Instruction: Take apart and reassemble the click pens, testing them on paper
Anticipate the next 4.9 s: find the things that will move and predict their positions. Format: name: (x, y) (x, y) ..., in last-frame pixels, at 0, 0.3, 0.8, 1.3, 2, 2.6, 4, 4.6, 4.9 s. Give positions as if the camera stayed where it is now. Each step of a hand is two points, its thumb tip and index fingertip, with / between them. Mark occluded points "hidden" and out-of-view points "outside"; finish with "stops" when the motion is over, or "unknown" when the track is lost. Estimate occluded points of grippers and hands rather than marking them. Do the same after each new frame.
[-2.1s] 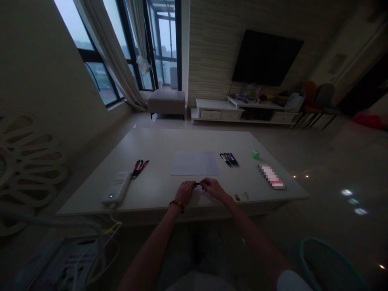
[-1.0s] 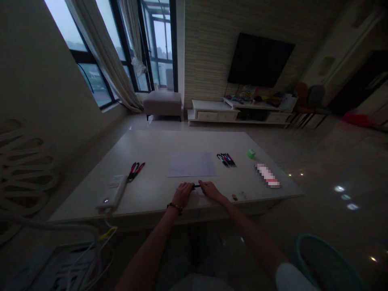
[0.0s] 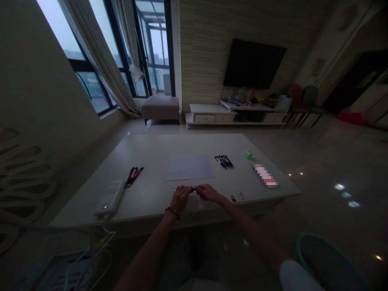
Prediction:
green click pen: (193, 189) (197, 191) (200, 200) (203, 197) (219, 168) (208, 164) (213, 167) (223, 163) (220, 164)
left hand: (192, 192)/(194, 191) (195, 194)/(196, 192) (199, 202)/(201, 200) (198, 189)/(203, 190) (183, 185)/(183, 177) stops
right hand: (195, 188)/(198, 195) (200, 190)/(201, 191) (205, 198)/(208, 206) (205, 208)/(204, 195) (227, 158)/(225, 166) (211, 156)/(207, 162) (206, 169)/(205, 171) (221, 169)/(223, 160) (218, 168)/(220, 159)

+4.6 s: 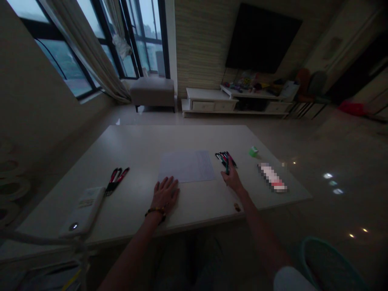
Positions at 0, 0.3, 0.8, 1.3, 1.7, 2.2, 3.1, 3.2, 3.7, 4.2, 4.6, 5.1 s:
green click pen: (227, 167) (223, 166) (217, 160) stops
white and black click pen (barrel): (117, 176) (117, 176) (117, 176) (117, 176) (116, 177) (115, 175) (189, 197) (190, 196) (191, 199) (193, 200) stops
right hand: (223, 172)/(226, 160) (219, 170)/(221, 159) (221, 164)/(223, 158) (231, 187)/(230, 182) (229, 186)/(229, 181) (229, 184)/(228, 181) (198, 197)/(199, 198) (198, 192)/(199, 200) (195, 192)/(198, 203) stops

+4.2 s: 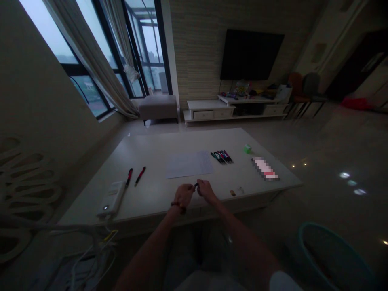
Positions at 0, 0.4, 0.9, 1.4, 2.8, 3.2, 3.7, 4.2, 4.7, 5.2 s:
white and black click pen (barrel): (194, 187) (195, 183) (195, 184) (194, 183) (191, 181) (191, 184) (189, 182) stops
left hand: (193, 187)/(194, 192) (194, 186)/(197, 184) (197, 185)/(196, 192) (195, 185)/(195, 186) (191, 183)/(192, 184) (189, 186)/(191, 185) (189, 186)/(190, 184) (189, 186)/(191, 185) (189, 186)/(190, 184) (188, 185)/(190, 181)
right hand: (197, 178)/(199, 188) (197, 177)/(199, 187) (197, 178)/(198, 188) (200, 173)/(200, 184) (197, 179)/(197, 183) (194, 182)/(195, 185) (192, 180)/(194, 182) (193, 180)/(194, 183) (193, 181)/(194, 182) (197, 179)/(199, 179)

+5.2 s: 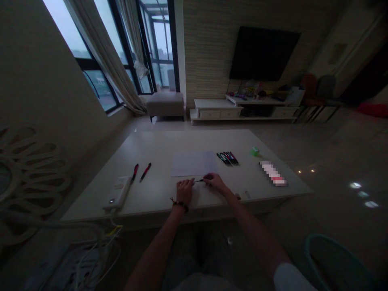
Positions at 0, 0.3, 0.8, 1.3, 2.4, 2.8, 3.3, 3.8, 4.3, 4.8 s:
black pen grip section: (204, 179) (204, 179) (215, 175) (209, 174) stops
thin pen ink refill: (196, 181) (197, 181) (201, 179) (201, 182) (210, 182) (206, 180) (206, 180) (202, 180) (198, 180) (196, 183)
left hand: (192, 185)/(195, 180) (193, 186)/(197, 182) (192, 185)/(195, 185) (195, 187)/(196, 187) (195, 187)/(198, 181) (192, 185)/(193, 177) (160, 194)/(159, 188) (188, 183)/(191, 181) (188, 183)/(191, 180) (192, 187)/(197, 184)
right hand: (202, 179)/(204, 179) (203, 178)/(205, 178) (215, 175)/(216, 175) (208, 183)/(207, 180) (214, 185)/(213, 185) (223, 184)/(221, 181) (241, 191)/(243, 184) (206, 181)/(206, 180) (203, 182)/(200, 182) (199, 185)/(197, 183)

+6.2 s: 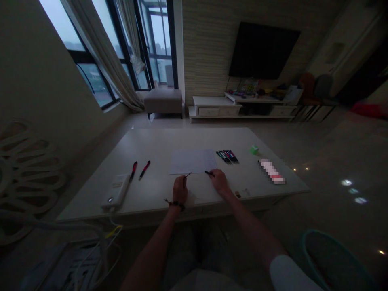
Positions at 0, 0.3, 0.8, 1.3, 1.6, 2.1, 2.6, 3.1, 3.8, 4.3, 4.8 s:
white and black click pen (barrel): (184, 178) (184, 178) (187, 180) (189, 180) (190, 181) (189, 181) (190, 181) (190, 181) (193, 183) stops
black pen grip section: (209, 172) (209, 173) (209, 172) (208, 171) (208, 171) (209, 171) (209, 173) (206, 177) (198, 182) hidden hidden
thin pen ink refill: (188, 174) (188, 174) (194, 177) (196, 178) (197, 179) (196, 179) (195, 180) (197, 179) hidden hidden hidden
left hand: (184, 180)/(186, 178) (185, 180)/(187, 178) (189, 181)/(191, 180) (191, 183)/(194, 183) (191, 184)/(194, 183) (191, 184)/(193, 183) (190, 183)/(193, 183) (191, 184)/(194, 183) (194, 186)/(196, 183) stops
right hand: (210, 175)/(209, 174) (210, 176)/(209, 175) (210, 173)/(209, 173) (202, 177)/(201, 177) (201, 178)/(199, 178) (209, 176)/(210, 172) (213, 174)/(212, 173) (210, 178)/(208, 177) (199, 182)/(199, 184) (200, 178)/(201, 187) (199, 179)/(201, 187)

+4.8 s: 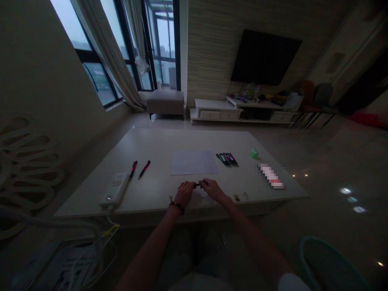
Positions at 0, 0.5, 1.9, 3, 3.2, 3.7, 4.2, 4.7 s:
white and black click pen (barrel): (195, 185) (194, 185) (185, 177) (222, 164) (221, 162) (217, 160) (214, 162) (216, 164)
left hand: (194, 187)/(196, 186) (194, 187)/(196, 186) (189, 178)/(191, 178) (187, 179)/(185, 172) stops
right hand: (199, 180)/(200, 189) (198, 182)/(200, 187) (206, 188)/(204, 180) (231, 154)/(226, 159) (229, 152)/(224, 156) (220, 151)/(213, 156) (208, 160)/(206, 163) (209, 166)/(208, 168)

